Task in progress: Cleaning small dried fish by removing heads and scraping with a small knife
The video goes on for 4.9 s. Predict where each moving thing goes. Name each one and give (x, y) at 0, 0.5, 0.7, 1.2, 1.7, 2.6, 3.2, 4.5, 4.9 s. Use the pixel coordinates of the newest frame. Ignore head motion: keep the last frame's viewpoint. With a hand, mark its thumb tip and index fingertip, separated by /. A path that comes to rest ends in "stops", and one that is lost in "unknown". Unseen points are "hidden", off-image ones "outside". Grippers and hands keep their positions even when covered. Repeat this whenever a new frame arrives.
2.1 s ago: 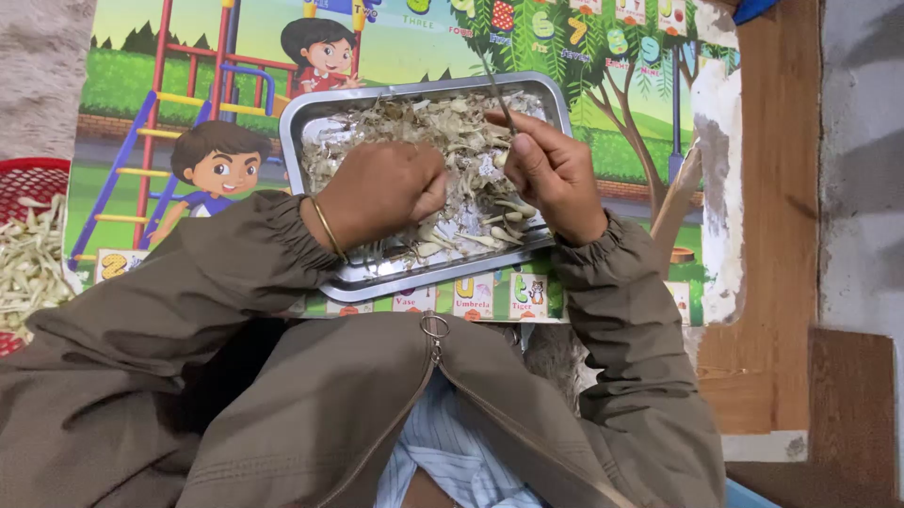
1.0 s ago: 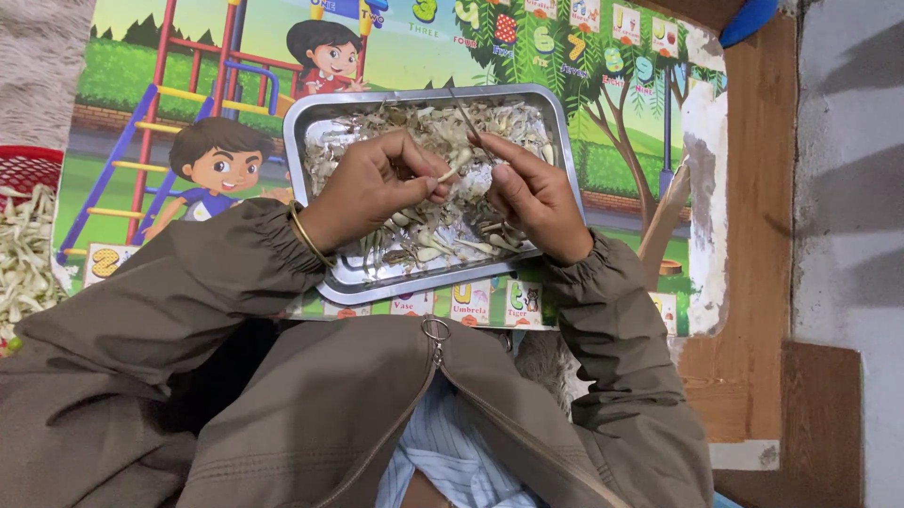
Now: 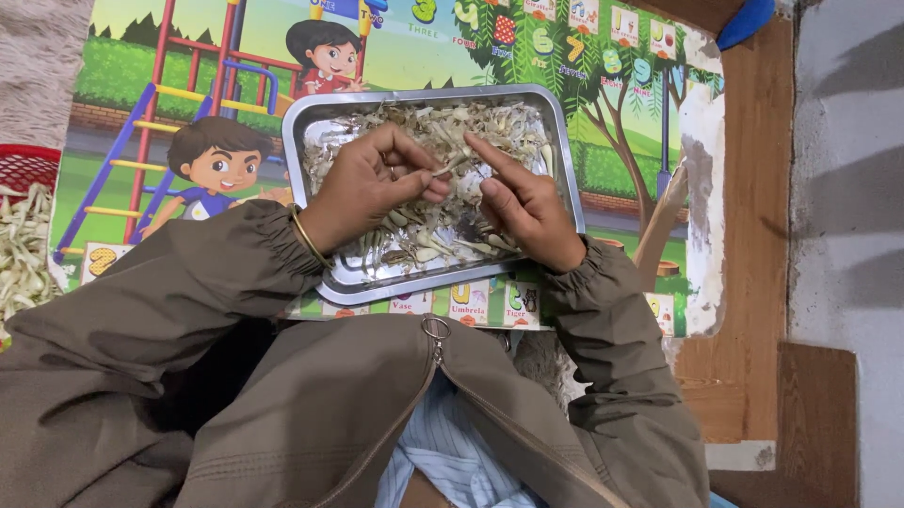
small knife: (468, 158) (453, 155) (440, 187) (458, 194) (464, 158) (467, 157) (460, 185) (466, 181) (468, 164)
left hand: (428, 184)/(431, 166) (438, 203)/(454, 185) (432, 198)/(453, 177) (430, 189)/(451, 163) (428, 191)/(450, 167) (432, 193)/(453, 163) (430, 192)/(448, 169) (430, 184)/(449, 152) (429, 190)/(446, 156)
right hand: (488, 184)/(469, 139) (478, 192)/(457, 154) (467, 212)/(458, 145) (477, 197)/(464, 144) (489, 190)/(462, 149) (492, 189)/(466, 155) (479, 201)/(475, 147) (485, 192)/(490, 130) (490, 191)/(496, 126)

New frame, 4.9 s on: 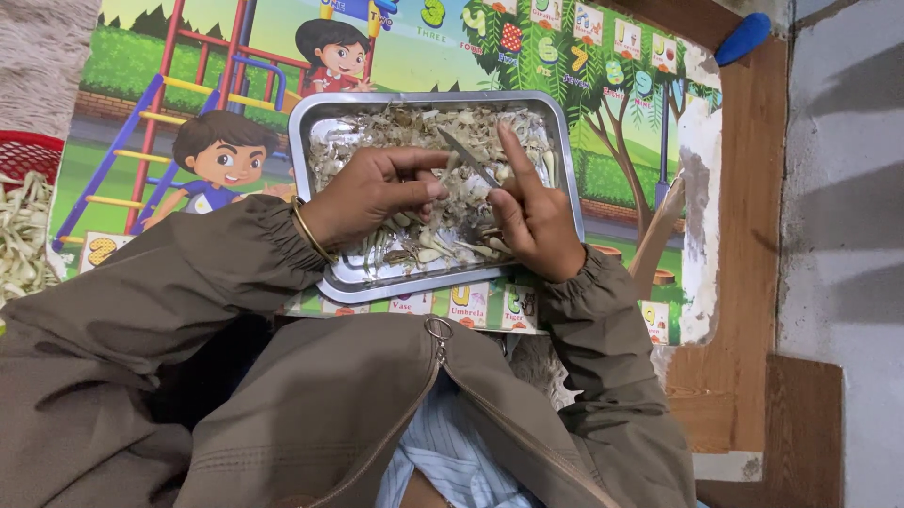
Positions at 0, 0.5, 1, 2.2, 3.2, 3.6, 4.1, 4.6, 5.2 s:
small knife: (477, 167) (452, 195) (463, 168) (463, 191) (490, 135) (462, 169) (463, 151) (485, 138) (466, 185)
left hand: (437, 190)/(455, 158) (435, 189)/(454, 158) (436, 192)/(455, 160) (439, 195)/(458, 167) (437, 196)/(453, 170) stops
right hand: (498, 194)/(506, 130) (475, 214)/(478, 148) (486, 200)/(463, 163) (487, 213)/(486, 157) (512, 173)/(501, 134) (484, 201)/(465, 157) (496, 187)/(478, 151) (507, 176)/(495, 132) (488, 208)/(484, 157)

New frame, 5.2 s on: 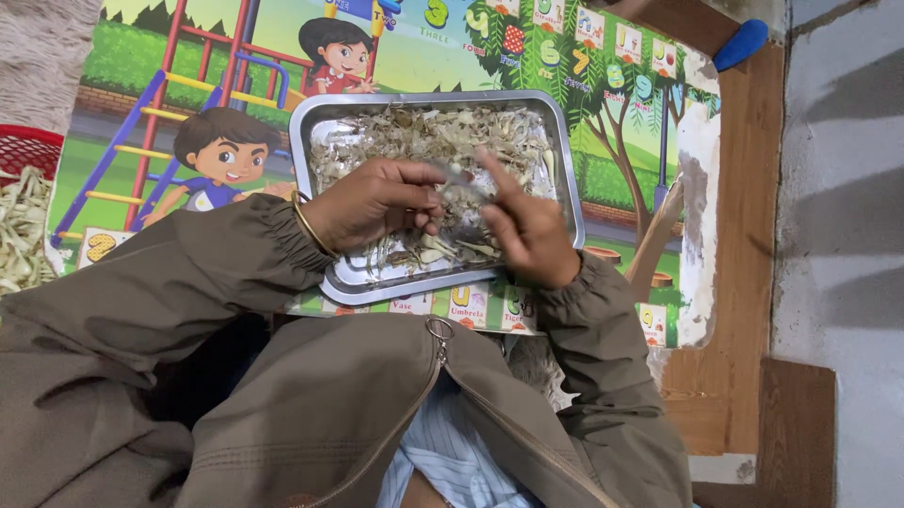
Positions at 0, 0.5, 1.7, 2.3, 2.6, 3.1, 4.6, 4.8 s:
small knife: (469, 188) (455, 178) (461, 182) (461, 180) (468, 181) (472, 184) (458, 162) (481, 155)
right hand: (490, 210)/(487, 160) (480, 209)/(465, 171) (485, 204)/(468, 150) (488, 205)/(465, 158) (487, 209)/(466, 156) (492, 208)/(468, 162) (494, 202)/(476, 168) (506, 195)/(505, 148)

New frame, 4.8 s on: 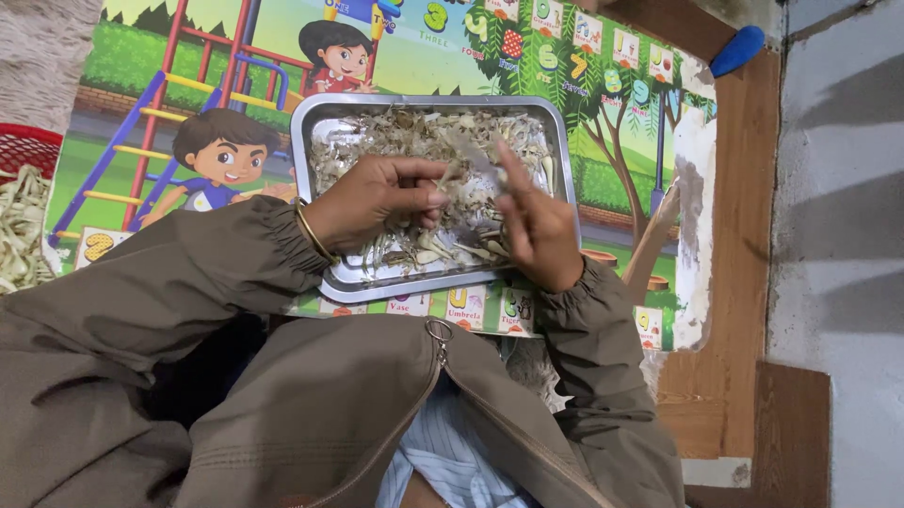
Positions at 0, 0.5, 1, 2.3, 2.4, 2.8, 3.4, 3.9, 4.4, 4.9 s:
small knife: (480, 158) (447, 208) (456, 185) (474, 167) (463, 195) (457, 199) (443, 186) stops
small pale dried fish piece: (448, 175) (454, 181) (452, 188) (456, 183) (456, 182) (455, 184) (448, 196) stops
right hand: (505, 198)/(504, 151) (478, 229)/(472, 167) (487, 214)/(472, 176) (498, 206)/(478, 169) (488, 216)/(480, 162) (485, 220)/(481, 162) (475, 215)/(455, 185) (467, 217)/(456, 173) (477, 211)/(458, 175) (469, 217)/(457, 171)

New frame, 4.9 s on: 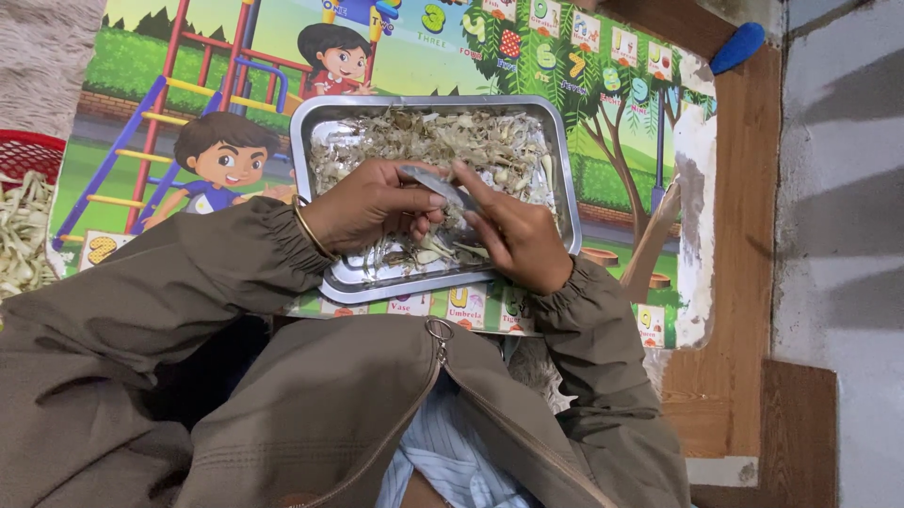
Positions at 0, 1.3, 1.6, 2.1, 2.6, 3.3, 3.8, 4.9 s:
small knife: (444, 189) (455, 170) (450, 174) (457, 192) (445, 182) (473, 144) (456, 169) (463, 186)
small pale dried fish piece: (446, 195) (446, 184) (448, 188) (446, 184) (446, 193) (445, 174) (452, 179) (457, 195)
right hand: (469, 217)/(456, 170) (481, 205)/(462, 163) (483, 211)/(464, 173) (483, 214)/(474, 166) (478, 213)/(458, 181) (496, 178)/(477, 158) (491, 206)/(466, 170) (501, 208)/(474, 185)

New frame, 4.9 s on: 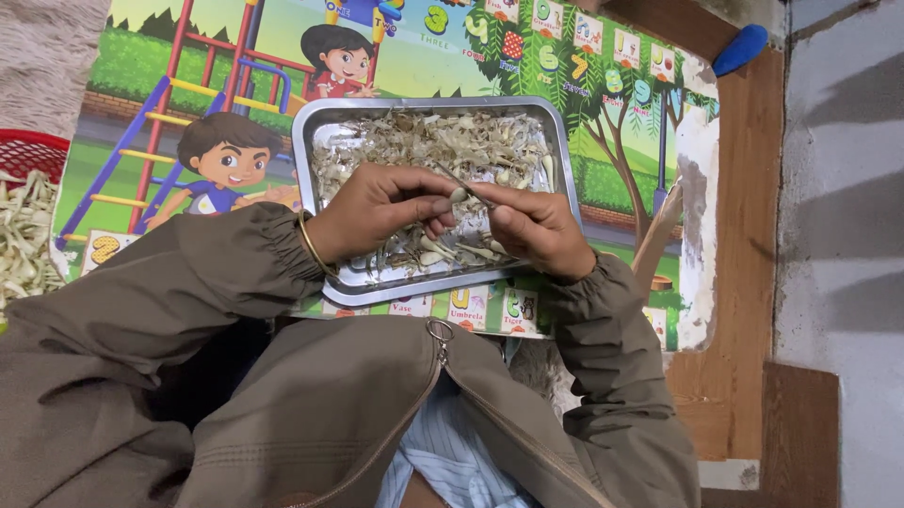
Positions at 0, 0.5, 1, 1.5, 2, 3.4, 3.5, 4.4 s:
small knife: (463, 186) (472, 174) (456, 182) (476, 172) (451, 184) (454, 179) (461, 180) (447, 187)
right hand: (502, 209)/(474, 185) (498, 214)/(475, 160) (482, 212)/(462, 168) (502, 205)/(473, 176) (481, 215)/(460, 176) (482, 212)/(467, 180) (486, 206)/(467, 173) (472, 218)/(455, 171)

